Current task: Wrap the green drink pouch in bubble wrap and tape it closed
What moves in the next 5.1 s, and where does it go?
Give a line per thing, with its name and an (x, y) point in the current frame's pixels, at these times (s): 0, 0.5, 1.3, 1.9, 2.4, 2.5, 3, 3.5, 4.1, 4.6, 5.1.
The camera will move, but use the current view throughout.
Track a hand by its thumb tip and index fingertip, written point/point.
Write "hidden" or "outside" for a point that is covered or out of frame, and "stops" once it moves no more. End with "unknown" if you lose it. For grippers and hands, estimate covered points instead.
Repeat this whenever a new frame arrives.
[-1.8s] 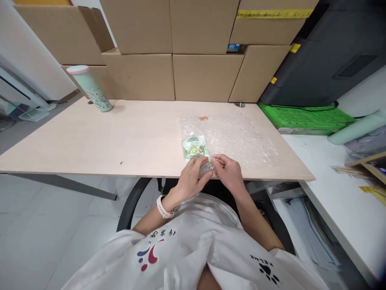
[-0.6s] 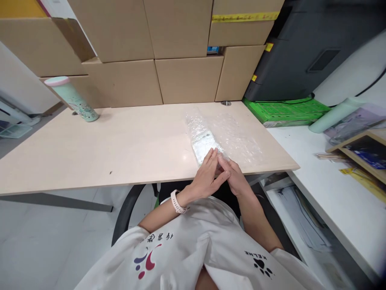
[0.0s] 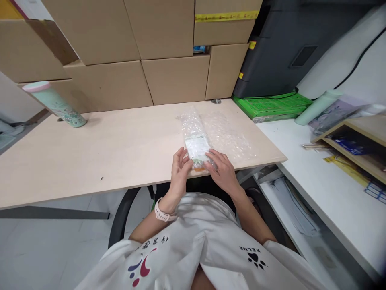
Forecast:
green and white drink pouch: (198, 149) (214, 143) (204, 157) (210, 172) (230, 166) (218, 154) (200, 146) (200, 145) (194, 138) (163, 155) (167, 148)
clear bubble wrap sheet with orange tape: (215, 138) (206, 136) (204, 146) (209, 154) (228, 164) (219, 152) (200, 150) (203, 150) (198, 144) (175, 142) (195, 144)
left hand: (190, 160)/(183, 149) (233, 170)/(235, 147) (209, 180)/(217, 168) (215, 192)/(227, 183) (180, 139)/(217, 146) (183, 148)/(213, 146) (197, 153)/(189, 135) (190, 165)/(186, 148) (210, 158)/(207, 140) (165, 165)/(159, 153) (170, 157)/(149, 143)
right hand: (207, 163)/(204, 155) (221, 155)/(217, 162) (217, 170)/(220, 166) (216, 183)/(212, 178) (223, 185)/(220, 174) (221, 170)/(217, 162) (202, 149)/(196, 138) (237, 147)/(232, 142) (211, 147)/(209, 142) (198, 141)/(190, 141) (234, 153)/(227, 149)

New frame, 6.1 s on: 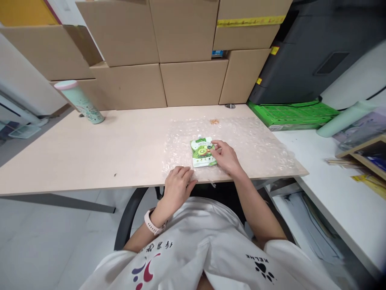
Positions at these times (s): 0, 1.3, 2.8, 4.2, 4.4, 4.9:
green and white drink pouch: (203, 151) (201, 150) (231, 153) (235, 167) (235, 174) (234, 175)
clear bubble wrap sheet with orange tape: (228, 148) (240, 146) (252, 148) (234, 156) (235, 163) (234, 154)
left hand: (197, 179)/(197, 173) (212, 166)/(205, 145) (229, 166)/(220, 152) (228, 186)/(243, 189) (235, 201)/(244, 194) (211, 148)/(222, 148)
right hand: (211, 150)/(209, 144) (211, 159)/(202, 159) (247, 168)/(243, 157) (256, 177)/(251, 179) (249, 183)/(239, 187) (243, 200)/(234, 183)

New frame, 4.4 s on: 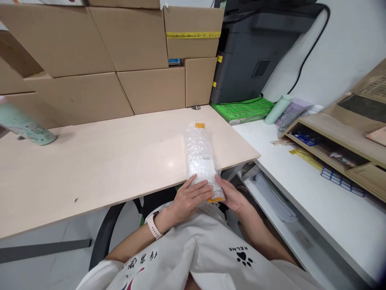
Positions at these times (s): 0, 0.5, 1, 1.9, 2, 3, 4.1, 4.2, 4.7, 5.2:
green and white drink pouch: (202, 171) (198, 172) (181, 150) (181, 151) (181, 152) (162, 157) (172, 158) (170, 156) (146, 162) (145, 168)
clear bubble wrap sheet with orange tape: (201, 161) (195, 153) (182, 153) (183, 154) (183, 154) (176, 147) (192, 151) (194, 149) (189, 147) (191, 146)
left hand: (205, 195)/(211, 187) (172, 152)/(186, 150) (174, 156)/(165, 141) (190, 173)/(184, 153) (192, 173)/(187, 154) (164, 170)/(154, 155) (166, 182)/(164, 179) (169, 179)/(167, 178) (127, 180)/(129, 178) (132, 176)/(124, 166)
right hand: (214, 176)/(209, 182) (206, 193)/(200, 179) (185, 153)/(192, 139) (201, 154)/(192, 148) (198, 156)/(191, 156) (204, 157)/(194, 153) (176, 152)/(174, 147) (173, 150)/(171, 146) (150, 158)/(150, 158) (153, 172)/(148, 177)

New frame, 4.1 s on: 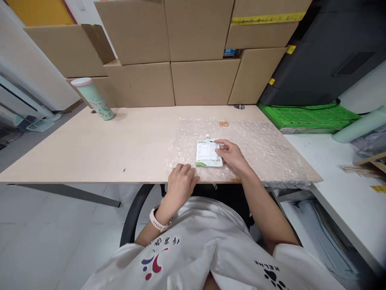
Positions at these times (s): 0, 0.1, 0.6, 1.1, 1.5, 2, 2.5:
green and white drink pouch: (209, 153) (208, 151) (185, 151) (183, 157) (188, 152) (212, 154) (227, 152)
clear bubble wrap sheet with orange tape: (235, 151) (238, 149) (234, 146) (237, 145) (241, 146) (250, 146) (259, 144)
left hand: (201, 175)/(198, 172) (204, 174)/(200, 171) (167, 163)/(168, 162) (171, 161)/(164, 150) (183, 154)/(181, 147) (226, 174)/(227, 169) (223, 157)/(216, 140)
right hand: (214, 148)/(212, 142) (211, 145)/(211, 141) (190, 148)/(190, 148) (190, 163)/(183, 165) (194, 162)/(188, 155) (232, 159)/(226, 161) (221, 168)/(225, 152)

